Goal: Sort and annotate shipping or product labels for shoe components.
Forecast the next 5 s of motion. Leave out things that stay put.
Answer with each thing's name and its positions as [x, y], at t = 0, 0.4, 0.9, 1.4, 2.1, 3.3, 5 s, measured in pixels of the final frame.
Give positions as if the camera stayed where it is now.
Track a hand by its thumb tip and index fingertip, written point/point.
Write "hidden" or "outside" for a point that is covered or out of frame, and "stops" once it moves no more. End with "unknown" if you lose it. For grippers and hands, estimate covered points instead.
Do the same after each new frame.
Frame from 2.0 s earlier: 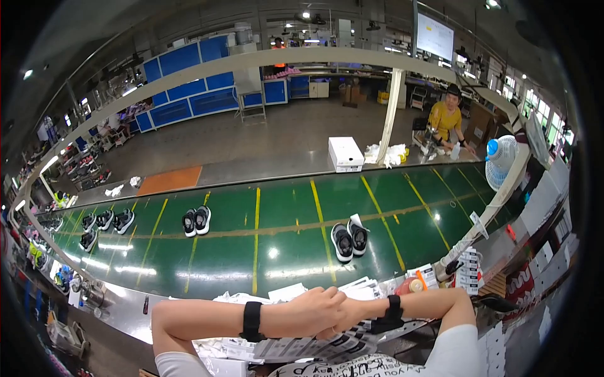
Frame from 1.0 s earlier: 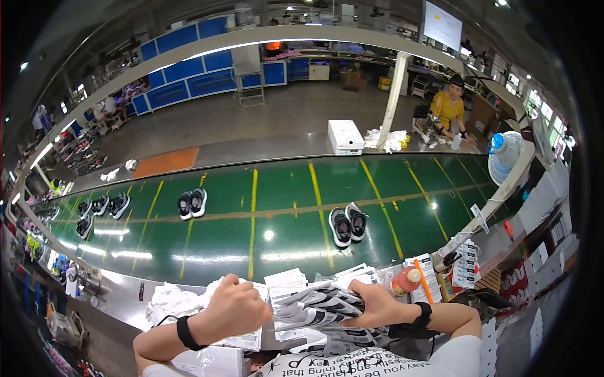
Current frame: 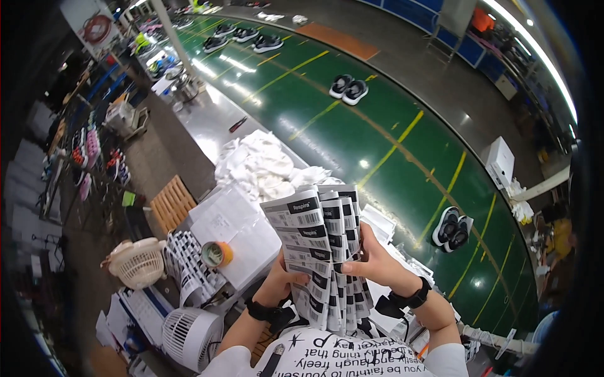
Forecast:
thick stack of folded label sheets: [319, 254] [257, 244] [238, 239] [230, 225] stops
thin set of shoe label sheets: hidden [389, 281] [389, 281] [393, 286] [395, 276] [396, 285] [396, 270]
left hand: [309, 281]/[303, 244] [265, 270]/[244, 242] [221, 250]/[211, 240] [384, 300]/[389, 288] [387, 294]/[383, 294] [376, 288]/[383, 284] [382, 264]/[388, 254]
right hand: [339, 268]/[347, 224] [278, 274]/[287, 228] [308, 259]/[316, 250] [380, 321]/[395, 325] [371, 317]/[390, 304] [394, 326]/[398, 323] [407, 288]/[405, 282]

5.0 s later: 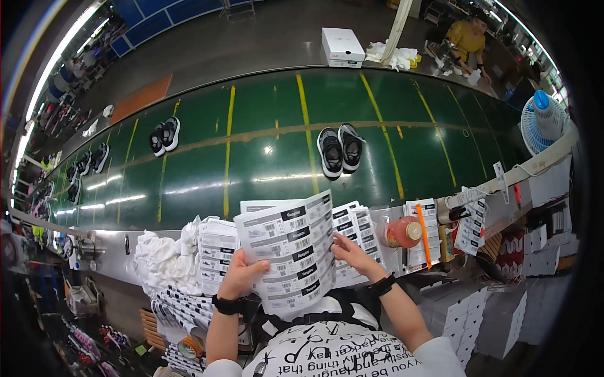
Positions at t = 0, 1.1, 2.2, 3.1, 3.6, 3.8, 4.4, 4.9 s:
thin set of shoe label sheets: [288, 254] [280, 317] [208, 361] outside outside outside outside outside
left hand: [268, 264]/[270, 249] [213, 328]/[223, 333] [202, 368]/[193, 365] outside outside outside outside outside
right hand: [331, 245]/[331, 236] [318, 307]/[296, 292] [254, 297]/[257, 295] [192, 334]/[185, 329] [182, 349]/[184, 345] [169, 335]/[173, 335] [183, 350]/[188, 347] [179, 353]/[182, 346]

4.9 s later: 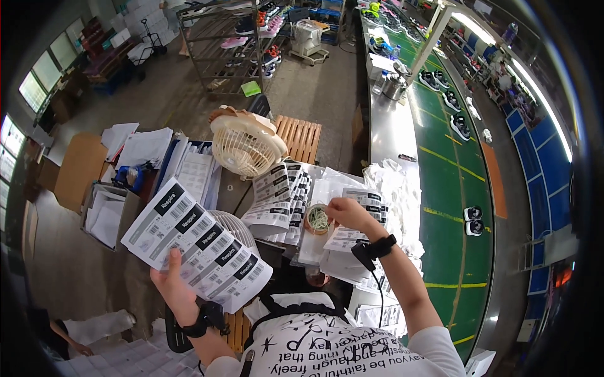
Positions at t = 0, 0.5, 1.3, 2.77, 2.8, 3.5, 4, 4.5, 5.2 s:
thin set of shoe label sheets: [198, 245] [302, 244] [400, 232] hidden hidden hidden hidden hidden hidden
thin set of shoe label sheets: [367, 355] [367, 355] [367, 355] [367, 355] [367, 355] [367, 355] [355, 350] [368, 365] [378, 373]
rubber band: hidden [362, 253] hidden outside [375, 375] outside outside outside outside
left hand: [173, 250]/[167, 241] [284, 247]/[272, 220] [348, 257]/[337, 254] [376, 368]/[380, 367] [374, 374]/[378, 373] outside [374, 335]/[383, 333] [387, 357]/[373, 354] [379, 368]/[393, 356]
right hand: [326, 211]/[331, 216] [337, 264]/[340, 221] [412, 230]/[411, 218] outside outside outside [359, 367]/[357, 367] outside outside

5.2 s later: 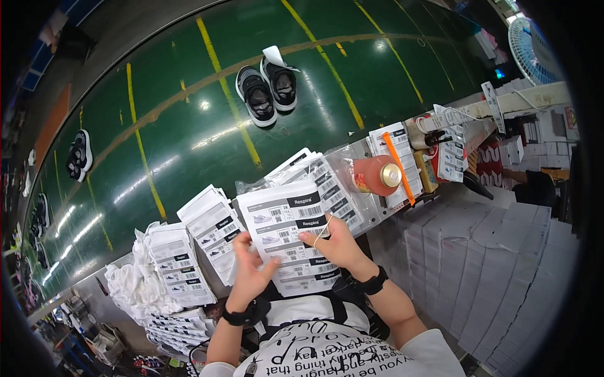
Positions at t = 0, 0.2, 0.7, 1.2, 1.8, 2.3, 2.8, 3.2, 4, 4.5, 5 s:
thin set of shoe label sheets: [291, 238] [287, 251] [321, 233] [318, 220] [316, 214] [316, 214] [316, 214] [316, 214] [316, 214] [316, 214] [315, 206]
rubber band: [322, 231] [311, 249] hidden hidden hidden hidden hidden hidden hidden hidden hidden
dark green pen: hidden hidden hidden [444, 142] [376, 252] [410, 222] [339, 226] [344, 219] [339, 199] [317, 191] [322, 193]
dark green pen cap: hidden hidden hidden hidden [349, 263] [307, 280] [318, 260] [316, 253] [351, 194] [319, 218] [332, 177]
left hand: [279, 259]/[255, 232] [294, 276]/[318, 272] [305, 245]/[293, 246] [302, 234]/[291, 214] [358, 264]/[338, 260] [307, 279]/[311, 283] [317, 264]/[322, 258] [314, 251]/[323, 257] [319, 244]/[323, 227] [349, 252]/[340, 241] [326, 228]/[324, 220]
right hand: [302, 238]/[300, 217] [306, 267]/[308, 255] [337, 238]/[342, 227] [443, 140]/[446, 147] [369, 267]/[349, 250] [433, 205]/[427, 212] [357, 198]/[344, 220] [322, 208]/[329, 197] [346, 194]/[336, 194] [312, 187]/[314, 172] [317, 198]/[317, 193]

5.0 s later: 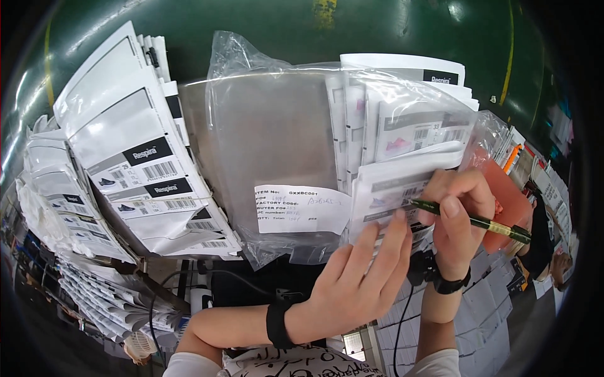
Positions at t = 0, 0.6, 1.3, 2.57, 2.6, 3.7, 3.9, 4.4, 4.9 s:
thin set of shoe label sheets: [398, 193] [394, 185] [390, 181] [397, 181] [396, 181] [390, 181] [392, 179] [393, 179] [413, 198]
dark green pen: [462, 217] [461, 196] [457, 192] [474, 188] [473, 188] [459, 187] [469, 186] [468, 189] [471, 260]
dark green pen cap: [520, 235] [519, 221] [515, 221] [529, 211] [528, 211] [519, 212] [525, 206] [521, 223] [499, 305]
left hand: [393, 253]/[401, 238] [372, 224]/[375, 223] [370, 221]/[373, 221] [378, 219]/[376, 236] [379, 220]/[377, 237] [379, 219]/[378, 230] [379, 217]/[378, 230] [375, 216]/[376, 234] [367, 220]/[376, 164]
right hand: [443, 218]/[442, 194] [405, 182]/[440, 187] [411, 170]/[441, 182] [431, 160]/[454, 174] [432, 159]/[454, 175] [417, 163]/[438, 174] [425, 158]/[451, 172] [430, 152]/[451, 175] [424, 271]/[447, 220]

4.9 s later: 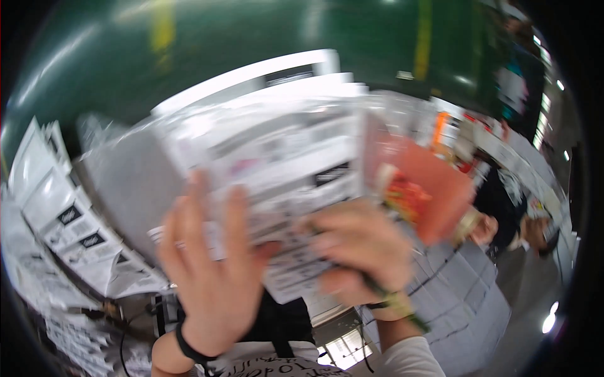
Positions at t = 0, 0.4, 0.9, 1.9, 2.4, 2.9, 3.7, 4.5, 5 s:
thin set of shoe label sheets: [297, 212] [296, 233] [304, 237] [284, 240] [279, 239] [279, 235] [290, 217] [291, 223] [283, 226]
dark green pen: [363, 275] [410, 340] [410, 322] [357, 265] [336, 259] [337, 258] [356, 257] [366, 232] [347, 224]
dark green pen cap: [418, 323] outside [401, 365] [308, 313] [283, 305] [272, 288] [301, 273] [439, 257] [419, 249]
left hand: [256, 243]/[235, 190] [234, 241]/[213, 195] [226, 225]/[221, 228] [236, 231]/[223, 206] [248, 279]/[244, 230] [219, 208]/[206, 207] [276, 255]/[278, 230] [284, 247]/[274, 251] [275, 246]/[269, 239]
right hand: [303, 293]/[312, 238] [376, 349]/[386, 344] [385, 325]/[397, 320] [316, 258]/[328, 253] [295, 231]/[304, 229] [302, 239]/[302, 241] [314, 238]/[359, 235] [302, 208]/[335, 211] [285, 199]/[311, 210]

